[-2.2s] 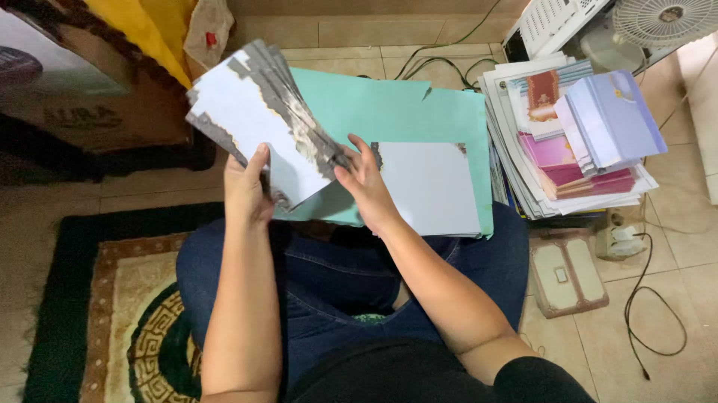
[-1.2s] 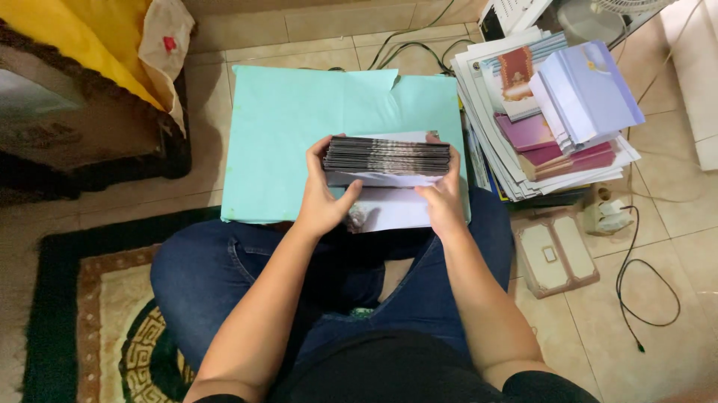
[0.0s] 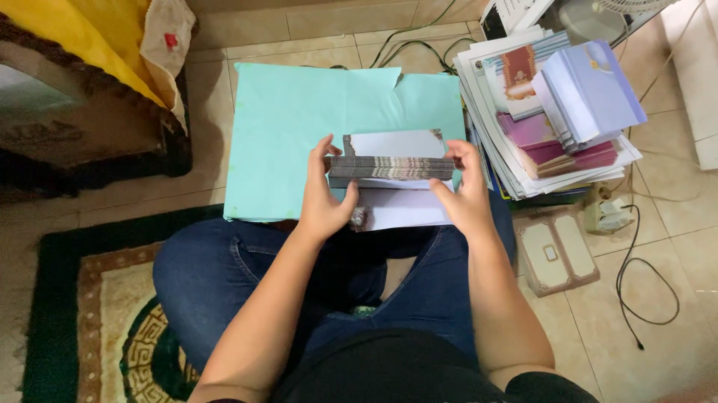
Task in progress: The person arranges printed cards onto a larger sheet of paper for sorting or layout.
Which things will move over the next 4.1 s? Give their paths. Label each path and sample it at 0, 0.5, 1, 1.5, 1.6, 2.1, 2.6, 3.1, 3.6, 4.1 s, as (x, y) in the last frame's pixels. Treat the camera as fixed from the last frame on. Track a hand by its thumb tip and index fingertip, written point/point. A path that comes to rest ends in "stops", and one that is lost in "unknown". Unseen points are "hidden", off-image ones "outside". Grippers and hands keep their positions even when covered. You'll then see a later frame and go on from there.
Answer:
stack of folded floral cards: (390, 171) (394, 168) (392, 173) (382, 175) (380, 175) (379, 174) (383, 171) (396, 173) (396, 174) (307, 112)
left hand: (353, 182)/(331, 136) (361, 179)/(355, 152) (365, 182)/(359, 165) (365, 181)/(357, 168) (365, 182)/(358, 168) (365, 175)/(360, 160) (364, 176)/(358, 159) (372, 185)/(366, 162) (363, 182)/(356, 172) (312, 123)/(289, 106)
right hand: (431, 184)/(448, 146) (421, 180)/(427, 161) (415, 184)/(421, 170) (369, 175)/(367, 162) (369, 174)/(368, 163) (368, 171)/(369, 161) (414, 172)/(414, 158) (444, 173)/(447, 161) (426, 180)/(435, 169) (388, 123)/(396, 107)

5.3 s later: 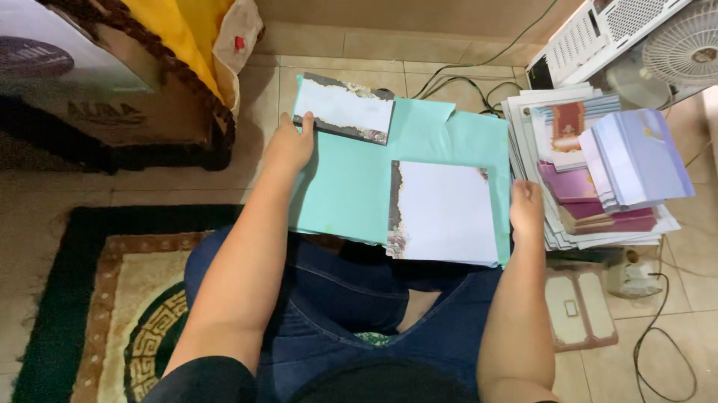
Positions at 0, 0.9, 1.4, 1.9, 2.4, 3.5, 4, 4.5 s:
stack of folded floral cards: (343, 109) (274, 208) stops
mint green paper-covered board: (387, 168) (402, 179) outside (371, 320) (337, 284) (340, 265) stops
left hand: (311, 113)/(286, 120) (262, 127)/(263, 135) (181, 272)/(194, 242) (237, 272)/(228, 247) (218, 256)/(216, 240) unknown
right hand: (518, 179)/(522, 181) (531, 178)/(536, 175) (548, 258)/(518, 234) (530, 251)/(519, 237) (456, 237)/(455, 229) (409, 138)/(405, 99) (455, 118)/(432, 98) (437, 167)/(425, 166)

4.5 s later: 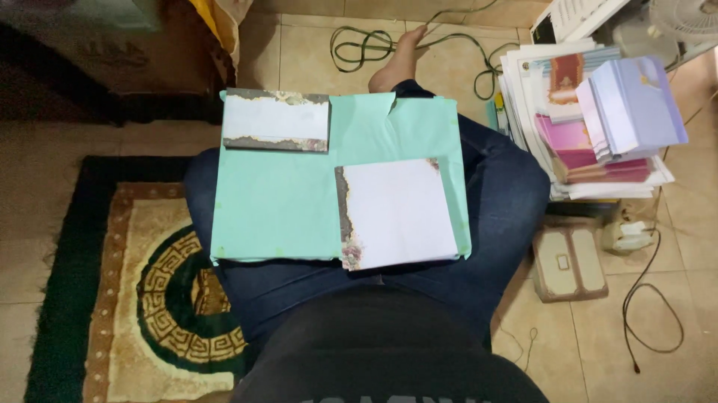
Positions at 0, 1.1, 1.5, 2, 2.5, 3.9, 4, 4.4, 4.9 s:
stack of unfolded floral sheets: (396, 213) (396, 213) (383, 204) (386, 200) (387, 199) (409, 193) stops
left hand: outside (403, 209)/(401, 197) (394, 255)/(416, 217) (394, 250)/(412, 218) (398, 212)/(401, 189) (380, 198)/(380, 165) (382, 198)/(381, 166) (383, 187)/(385, 156) (384, 189)/(386, 156)
right hand: (429, 94)/(419, 99) (411, 226)/(429, 235) (430, 184)/(442, 176) (424, 193)/(433, 173) (427, 205)/(443, 176) (400, 217)/(387, 182) (400, 209)/(387, 174) (400, 209)/(390, 176) (400, 198)/(393, 163)

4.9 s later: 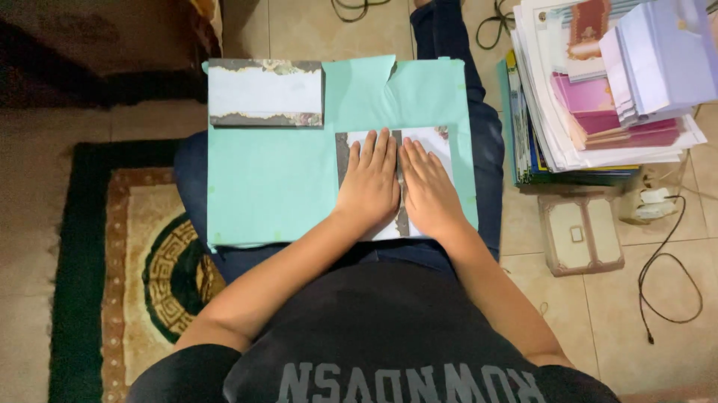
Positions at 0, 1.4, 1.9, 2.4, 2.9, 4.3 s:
white card with gray floral border: (371, 185) (370, 186) (369, 183) (369, 185) (371, 187) (355, 189)
left hand: (393, 177)/(393, 141) (394, 175)/(395, 142) (397, 183)/(395, 148) (393, 191)/(393, 154) (393, 167)/(391, 132) (378, 239)/(393, 202)
right hand: (410, 185)/(401, 149) (403, 175)/(400, 141) (407, 189)/(402, 154) (410, 205)/(397, 171) (408, 210)/(402, 176) (418, 181)/(412, 156)

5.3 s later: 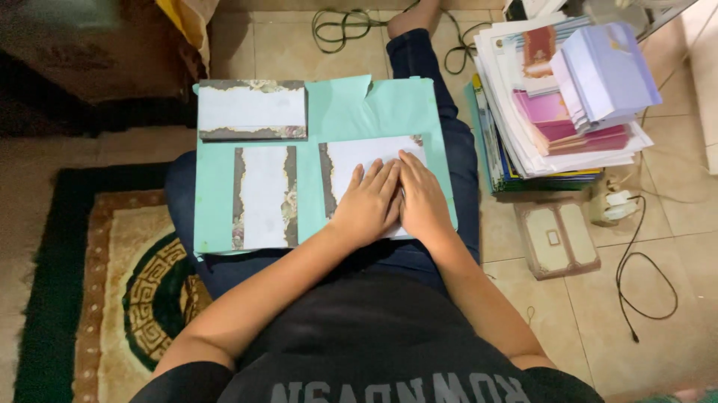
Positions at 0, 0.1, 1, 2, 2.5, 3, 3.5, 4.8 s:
white card with gray floral border: (375, 187) (373, 187) (376, 180) (353, 185) stops
left hand: (396, 204)/(397, 170) (396, 204)/(396, 174) (375, 177)/(383, 169) (346, 171)/(338, 153) (368, 191)/(371, 159) (370, 186)/(367, 156) (368, 185)/(366, 154) (369, 185)/(358, 149)
right hand: (396, 188)/(395, 162) (399, 185)/(398, 162) (392, 197)/(386, 186) (380, 204)/(377, 169) (388, 207)/(373, 175) (390, 207)/(371, 175) (387, 198)/(370, 167) (385, 195)/(368, 164)

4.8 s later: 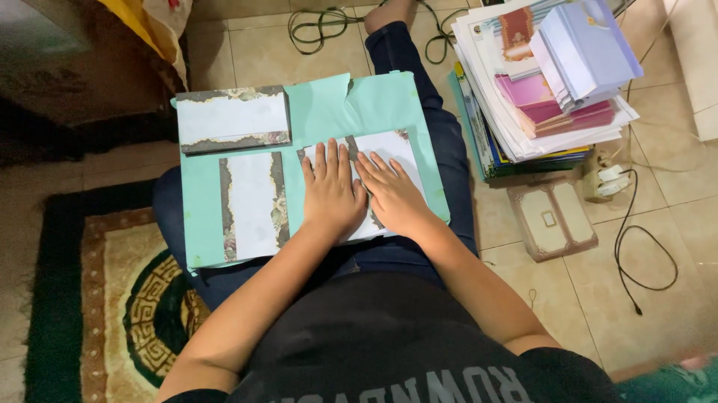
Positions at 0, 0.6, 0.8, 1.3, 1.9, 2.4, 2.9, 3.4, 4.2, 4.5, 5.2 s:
right hand: (375, 193)/(355, 163) (377, 209)/(366, 179) (375, 189)/(359, 157) (378, 198)/(355, 173) (379, 207)/(364, 176) (373, 185)/(358, 156) (371, 182)/(358, 153) (380, 213)/(360, 183) (377, 191)/(352, 164) (367, 175)/(348, 147) (363, 174)/(347, 143)

